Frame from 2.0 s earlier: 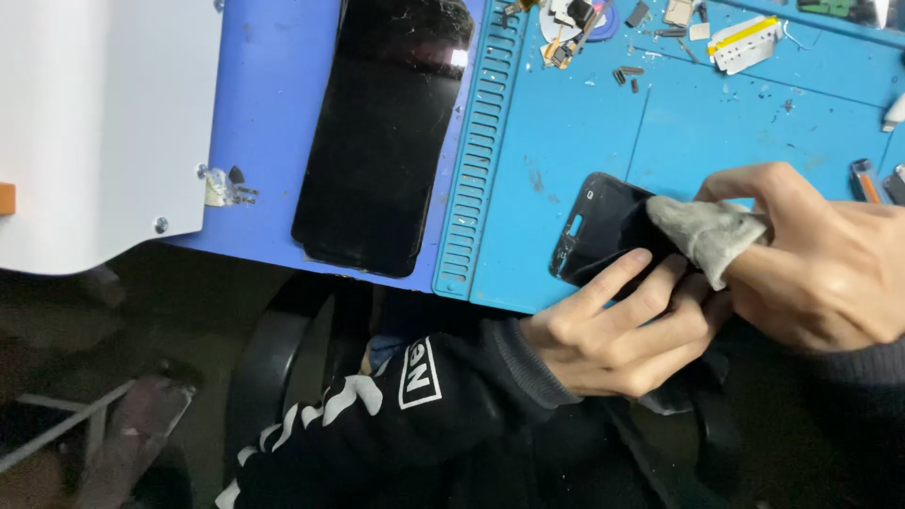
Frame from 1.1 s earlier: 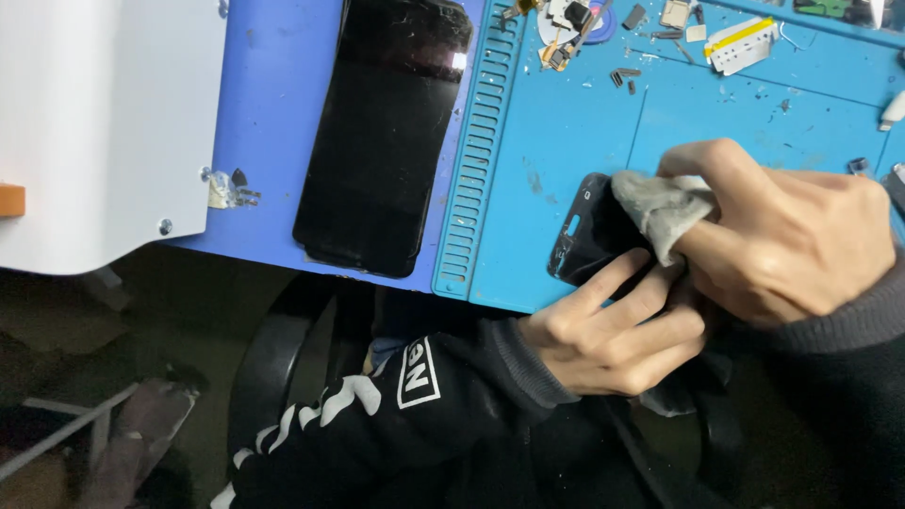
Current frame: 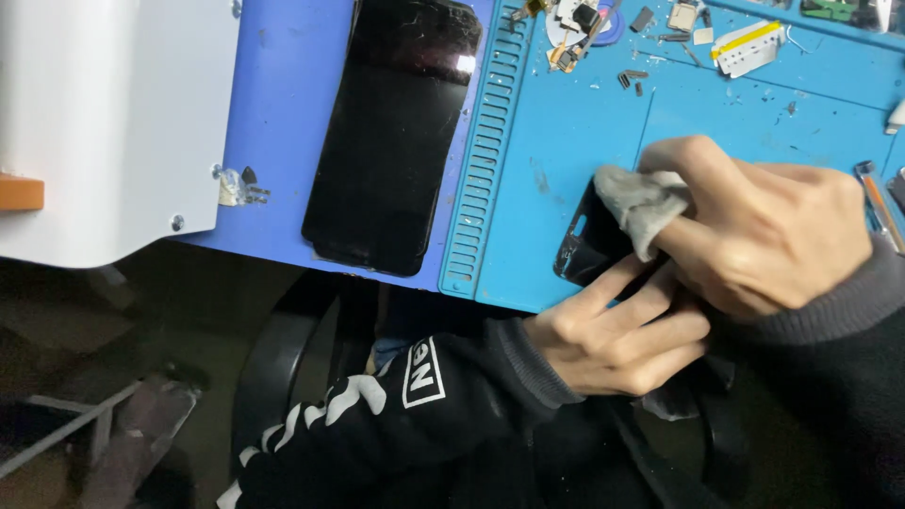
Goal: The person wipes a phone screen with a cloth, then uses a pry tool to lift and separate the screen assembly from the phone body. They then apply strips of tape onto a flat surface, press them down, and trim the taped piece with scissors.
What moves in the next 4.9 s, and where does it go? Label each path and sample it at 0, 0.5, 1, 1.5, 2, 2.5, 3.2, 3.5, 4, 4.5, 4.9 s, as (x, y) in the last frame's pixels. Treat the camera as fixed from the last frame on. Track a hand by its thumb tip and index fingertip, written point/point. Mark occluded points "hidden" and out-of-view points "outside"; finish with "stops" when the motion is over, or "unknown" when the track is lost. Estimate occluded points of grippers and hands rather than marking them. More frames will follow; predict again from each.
gray cleaning cloth: (642, 204) (714, 230) (681, 226) (656, 202) (639, 202) (653, 207) (652, 216) (665, 219) (675, 226) (684, 236) (774, 266)
phone screen panel with gold back: (600, 238) (630, 236) (616, 233) (603, 231) (591, 233) (596, 231) (600, 237) (606, 233) (610, 231) (626, 234) (660, 249)
left hand: (681, 337)/(678, 322) (696, 322)/(698, 298) (687, 326)/(684, 308) (676, 326)/(674, 315) (672, 329)/(666, 314) (674, 338)/(668, 321) (672, 336)/(676, 322) (668, 329)/(690, 307) (678, 329)/(684, 312) (673, 326)/(706, 299) (684, 319)/(730, 294)
right hand: (669, 222)/(662, 211) (732, 251)/(676, 207) (704, 249)/(650, 199) (687, 224)/(660, 201) (674, 217)/(669, 216) (683, 248)/(641, 197) (676, 238)/(660, 215) (704, 250)/(684, 232) (710, 262)/(679, 232) (723, 272)/(723, 272) (807, 282)/(753, 246)

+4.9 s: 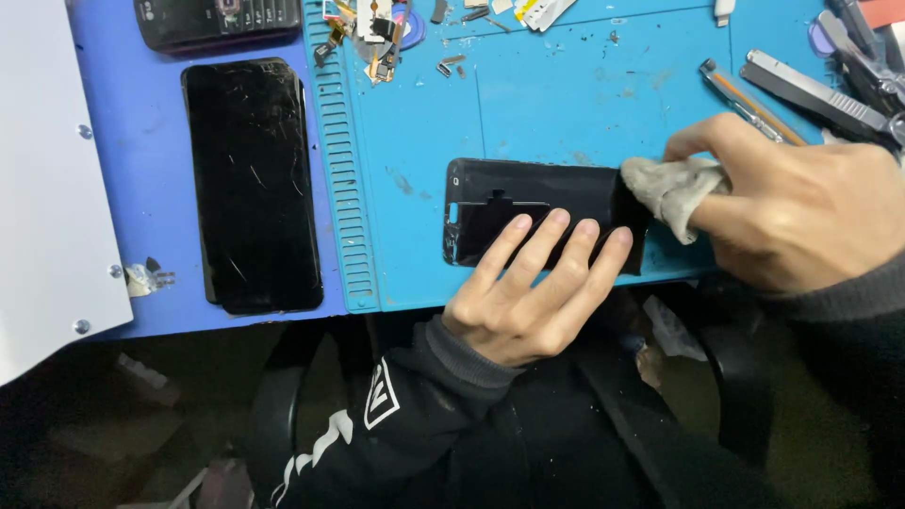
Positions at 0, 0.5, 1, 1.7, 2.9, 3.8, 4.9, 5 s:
gray cleaning cloth: (673, 189) (582, 190) (791, 223) (638, 214) (588, 245) (538, 243) (496, 229) (499, 216)
phone screen panel with gold back: (546, 209) (523, 204) (556, 204) (560, 204) (550, 202) (540, 201) (521, 178) (484, 177)
left hand: (589, 267)/(619, 231) (583, 267)/(611, 236) (586, 305)/(617, 245) (522, 261)/(459, 117) (518, 263)/(474, 162) (536, 316)/(448, 142) (540, 297)/(452, 141) (532, 300)/(453, 138)
right hand: (708, 195)/(649, 177) (596, 194)/(613, 191) (734, 262)/(762, 202) (671, 235)/(690, 232) (631, 279)/(607, 245) (562, 256)/(555, 232) (522, 255)/(540, 247) (535, 242)/(541, 228)

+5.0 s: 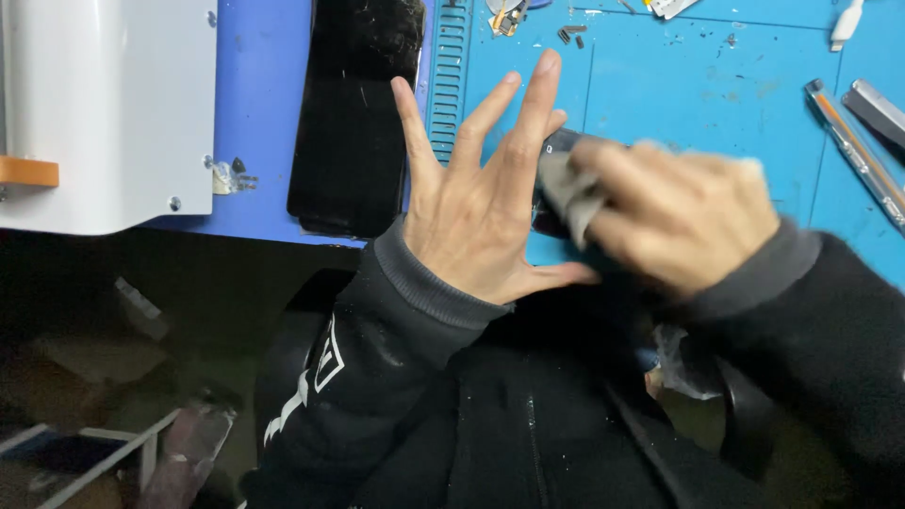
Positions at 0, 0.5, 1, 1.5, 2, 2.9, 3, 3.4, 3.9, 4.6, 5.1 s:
gray cleaning cloth: (568, 191) (575, 168) (569, 230) (667, 221) (714, 203) (708, 218) (616, 225) (610, 224) (605, 222) (607, 251) (759, 209)
phone screen panel with gold back: (568, 144) (563, 208) (634, 174) (631, 191) (648, 194) (637, 199) (637, 180) (628, 173) (619, 167) (646, 187) (657, 191)
left hand: (584, 278)/(553, 97) (583, 287)/(529, 83) (579, 272)/(542, 79) (597, 283)/(554, 86) (606, 284)/(539, 76) (593, 280)/(559, 106) (591, 272)/(563, 108) (584, 274)/(563, 99) (582, 280)/(561, 88) (605, 281)/(564, 91) (615, 285)/(573, 75)
right hand: (600, 221)/(609, 208) (607, 202)/(604, 185) (603, 255)/(596, 236) (688, 238)/(652, 195) (729, 243)/(754, 230) (712, 233)/(699, 198) (639, 256)/(643, 234) (623, 229)/(601, 202) (624, 235)/(588, 200) (636, 255)/(630, 245) (772, 236)/(775, 215)

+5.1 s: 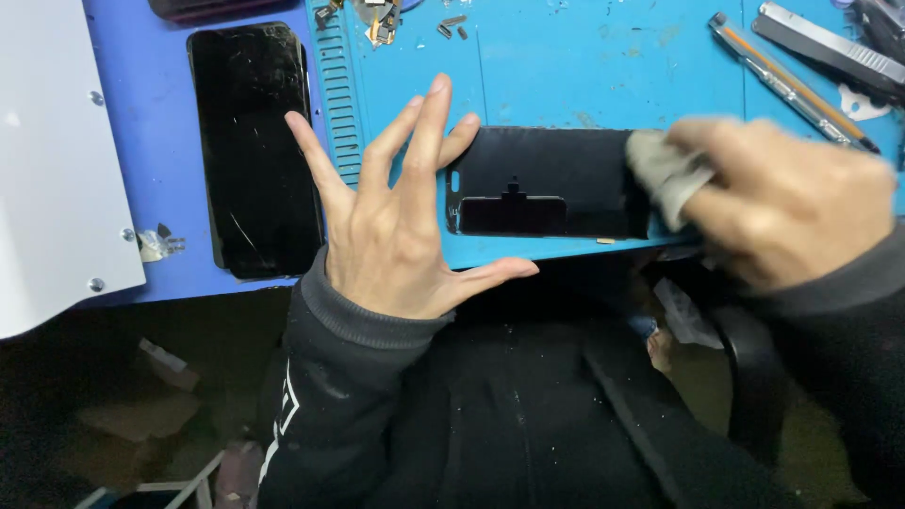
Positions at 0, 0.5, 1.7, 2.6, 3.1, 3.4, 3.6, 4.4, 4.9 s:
gray cleaning cloth: (666, 173) (669, 191) (672, 175) (704, 208) (782, 169) (808, 141) (838, 106) outside outside
phone screen panel with gold back: (549, 182) (559, 181) (561, 183) (562, 181) (561, 174) (560, 175) (559, 171) (578, 175) (557, 155)
left hand: (542, 278)/(431, 94) (543, 275)/(426, 93) (544, 273)/(441, 99) (545, 269)/(434, 90) (543, 265)/(447, 95) (543, 261)/(473, 113) (541, 259)/(477, 122) (585, 227)/(586, 94) (611, 230)/(620, 213)
right hand: (684, 196)/(682, 175) (683, 219)/(699, 201) (677, 191)/(655, 156) (710, 227)/(707, 200) (810, 208)/(757, 150) (876, 156)/(869, 129) unknown

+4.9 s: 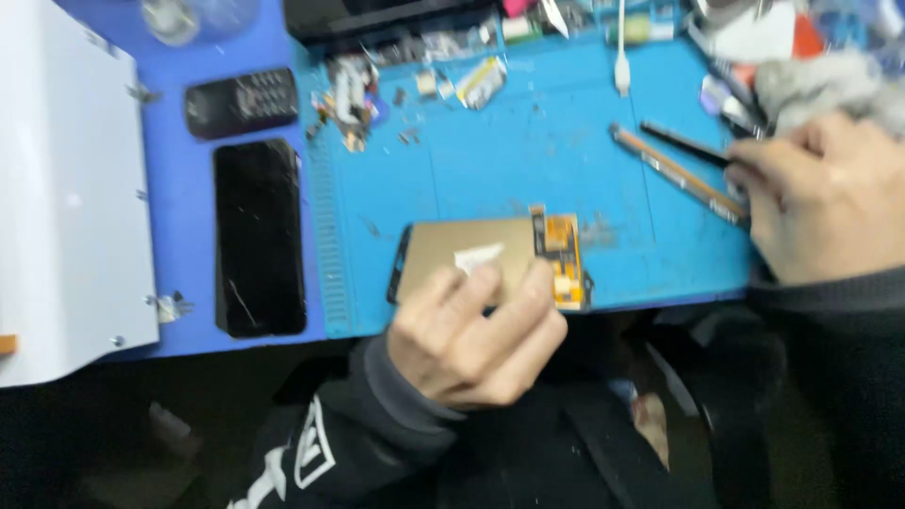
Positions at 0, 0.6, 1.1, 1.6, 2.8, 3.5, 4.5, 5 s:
phone screen panel with gold back: (489, 257) (477, 258) (489, 258) (489, 251) (512, 323) (499, 320) stops
silver metal pry tweezers: (714, 156) (768, 203) (634, 231) (618, 219) (645, 318) (569, 287) (559, 282) (558, 279)
left hand: (532, 311)/(536, 298) (522, 286)/(519, 295) (525, 292)/(526, 298) (529, 284)/(522, 302) (518, 283)/(522, 263) (503, 292)/(507, 259) (495, 287)/(501, 256) (495, 288)/(503, 257)
right hand: (747, 180)/(746, 158) (757, 198)/(773, 185) (635, 234)/(655, 229) (633, 231)/(663, 223) (637, 258)/(662, 252) (628, 273)/(638, 252) (642, 265)/(641, 265) (642, 267)/(642, 264)

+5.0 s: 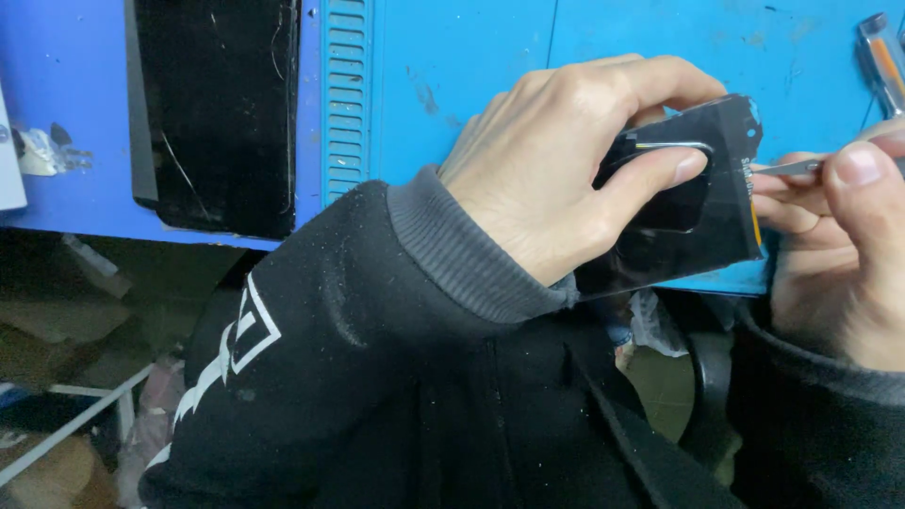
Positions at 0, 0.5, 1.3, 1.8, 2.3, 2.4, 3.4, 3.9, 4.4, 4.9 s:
silver metal pry tweezers: (827, 167) (827, 165) (845, 162) (840, 165) (848, 167) (847, 167) (840, 165) (843, 167) (856, 171) outside
left hand: (698, 156)/(721, 103) (700, 152)/(723, 98) (703, 149)/(719, 94) (705, 153)/(726, 95) (705, 154)/(724, 96) (704, 154)/(723, 96) (701, 153)/(715, 97) (692, 152)/(709, 95) (686, 165)/(701, 109) (709, 159)/(721, 98)
right hand: (852, 188)/(849, 184) (851, 174)/(847, 170) (838, 176)/(833, 168) (852, 181)/(847, 178) (842, 179)/(845, 169) (841, 173)/(843, 165) (834, 180)/(846, 167) (826, 170)/(833, 168) (807, 169)/(827, 173) (824, 148)/(851, 151)

